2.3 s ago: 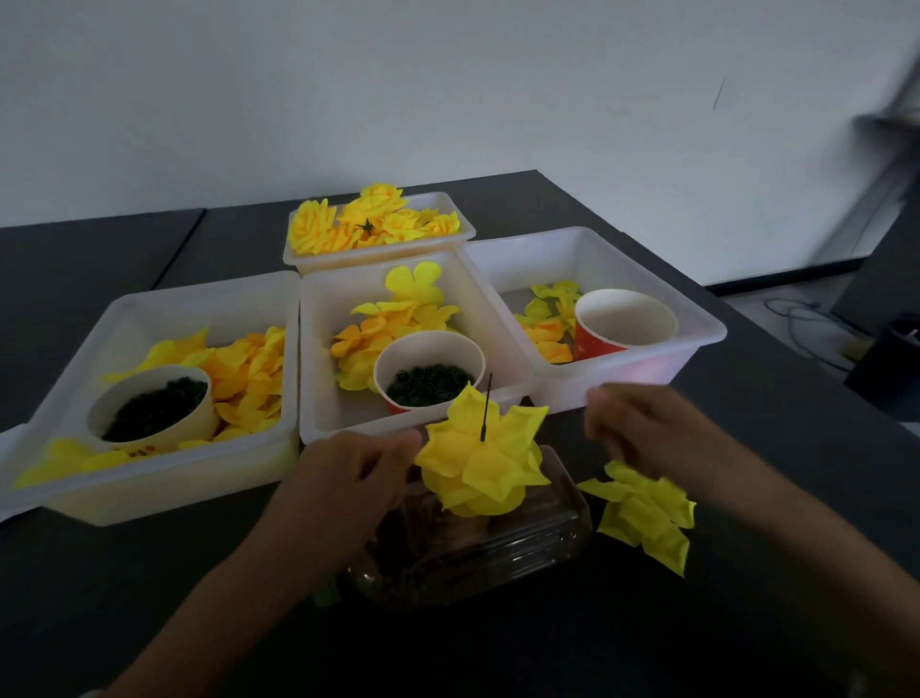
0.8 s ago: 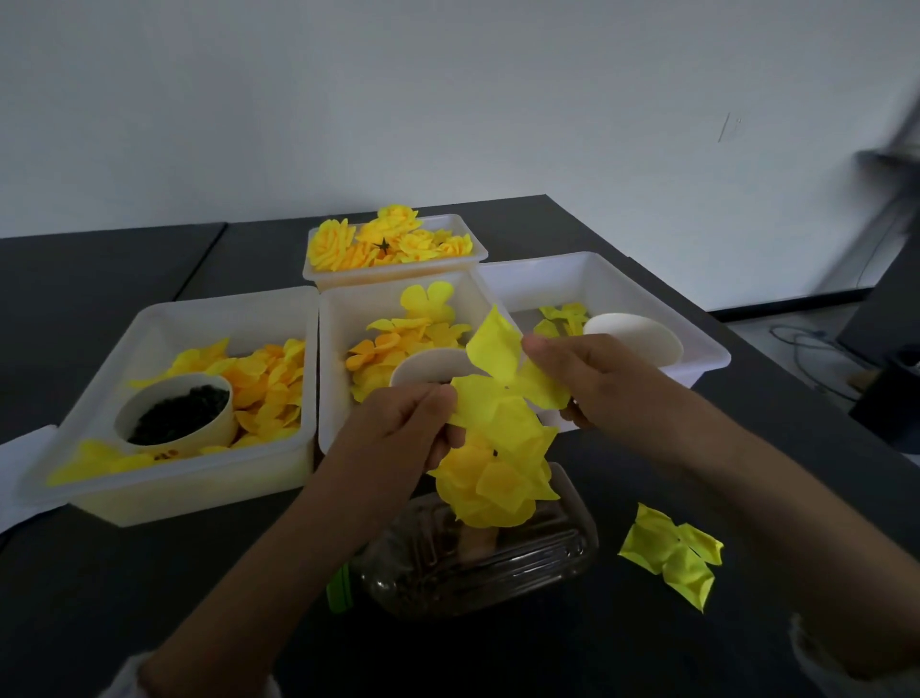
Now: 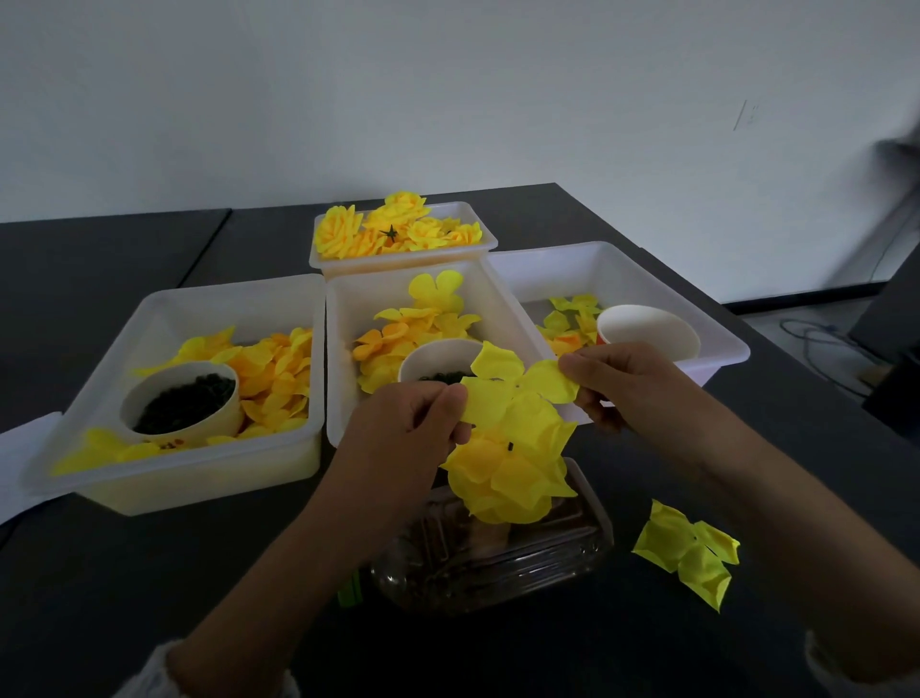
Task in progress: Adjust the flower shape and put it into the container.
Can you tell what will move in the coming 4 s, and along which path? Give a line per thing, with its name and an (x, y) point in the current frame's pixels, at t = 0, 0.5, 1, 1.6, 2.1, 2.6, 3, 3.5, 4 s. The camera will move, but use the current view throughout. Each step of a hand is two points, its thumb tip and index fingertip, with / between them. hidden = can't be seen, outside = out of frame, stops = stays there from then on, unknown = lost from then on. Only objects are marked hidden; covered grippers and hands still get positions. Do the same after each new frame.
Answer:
yellow fabric rose: (507, 478) (507, 478) (507, 478) (507, 478) (507, 478) (505, 472) (535, 454) (527, 463) (527, 467)
yellow four-lobed petal layer: (516, 391) (521, 412) (512, 445) (508, 453) (510, 452) hidden hidden hidden hidden
left hand: (461, 377)/(456, 447) (471, 387)/(470, 452) (464, 432)/(451, 495) (471, 464)/(464, 511) (433, 448)/(420, 515) (435, 418)/(420, 458) (543, 501)/(552, 406) (543, 508)/(523, 446) (544, 505)/(524, 443)
right hand: (558, 347)/(592, 404) (560, 367)/(588, 415) (540, 406)/(567, 443) (534, 424)/(547, 455) (519, 408)/(522, 403) (519, 491)/(495, 425) (643, 278)/(614, 285) (621, 346)/(607, 346) (629, 339)/(601, 341)

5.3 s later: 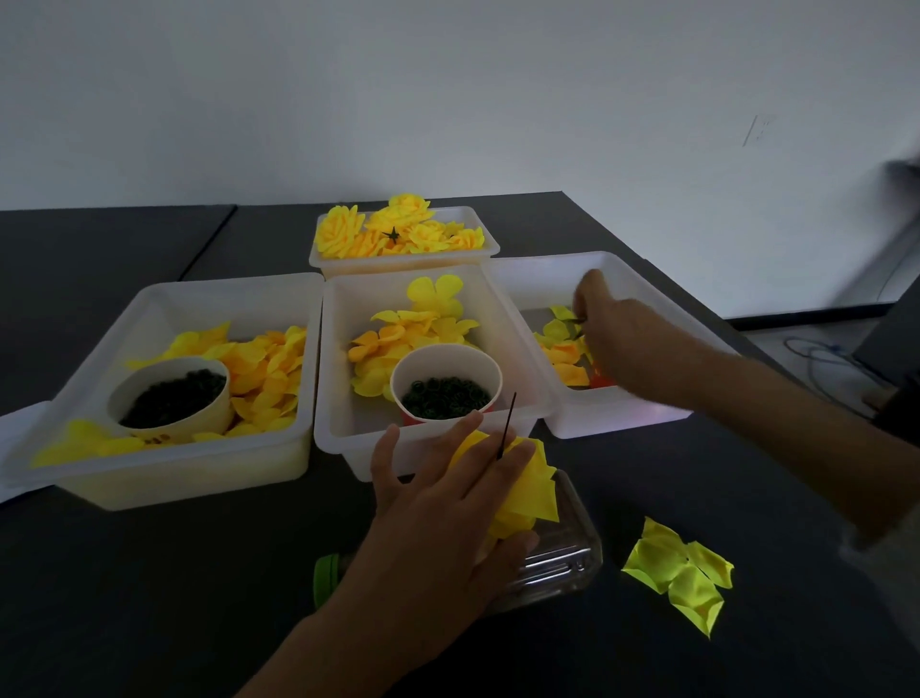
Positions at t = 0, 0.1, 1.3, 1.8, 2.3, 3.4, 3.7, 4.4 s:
yellow fabric rose: (515, 485) (515, 486) (506, 488) (496, 491) (484, 495) (486, 504) (489, 502) (511, 380)
green star-shaped calyx: (548, 351) (539, 351) (508, 438) (500, 457) (492, 456) hidden hidden hidden
left hand: (539, 523)/(532, 434) (537, 523)/(530, 437) (531, 529)/(534, 429) (469, 513)/(507, 466) (458, 434)/(485, 423) (494, 449)/(490, 453) (488, 451)/(487, 459) (443, 361)/(472, 359)
right hand: (591, 326)/(583, 311) (540, 345)/(536, 338) (515, 400)/(520, 393) (481, 446)/(489, 445) (483, 432)/(497, 454) (515, 478)/(505, 482) (514, 488)/(503, 487) (521, 309)/(540, 336)

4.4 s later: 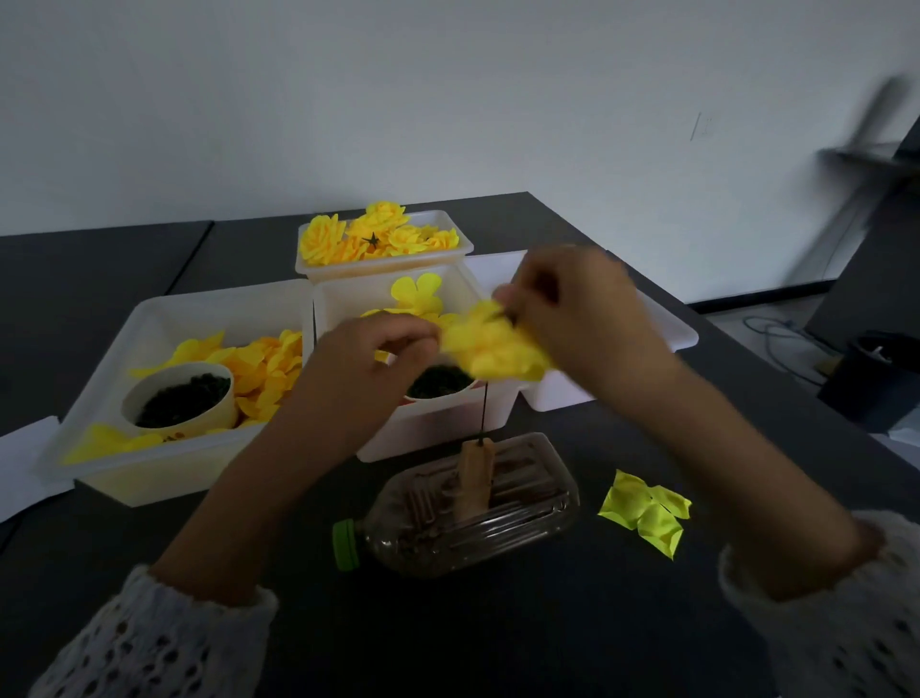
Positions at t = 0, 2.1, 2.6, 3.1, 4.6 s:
yellow fabric rose: (492, 345) hidden (455, 405) (486, 468) (527, 583)

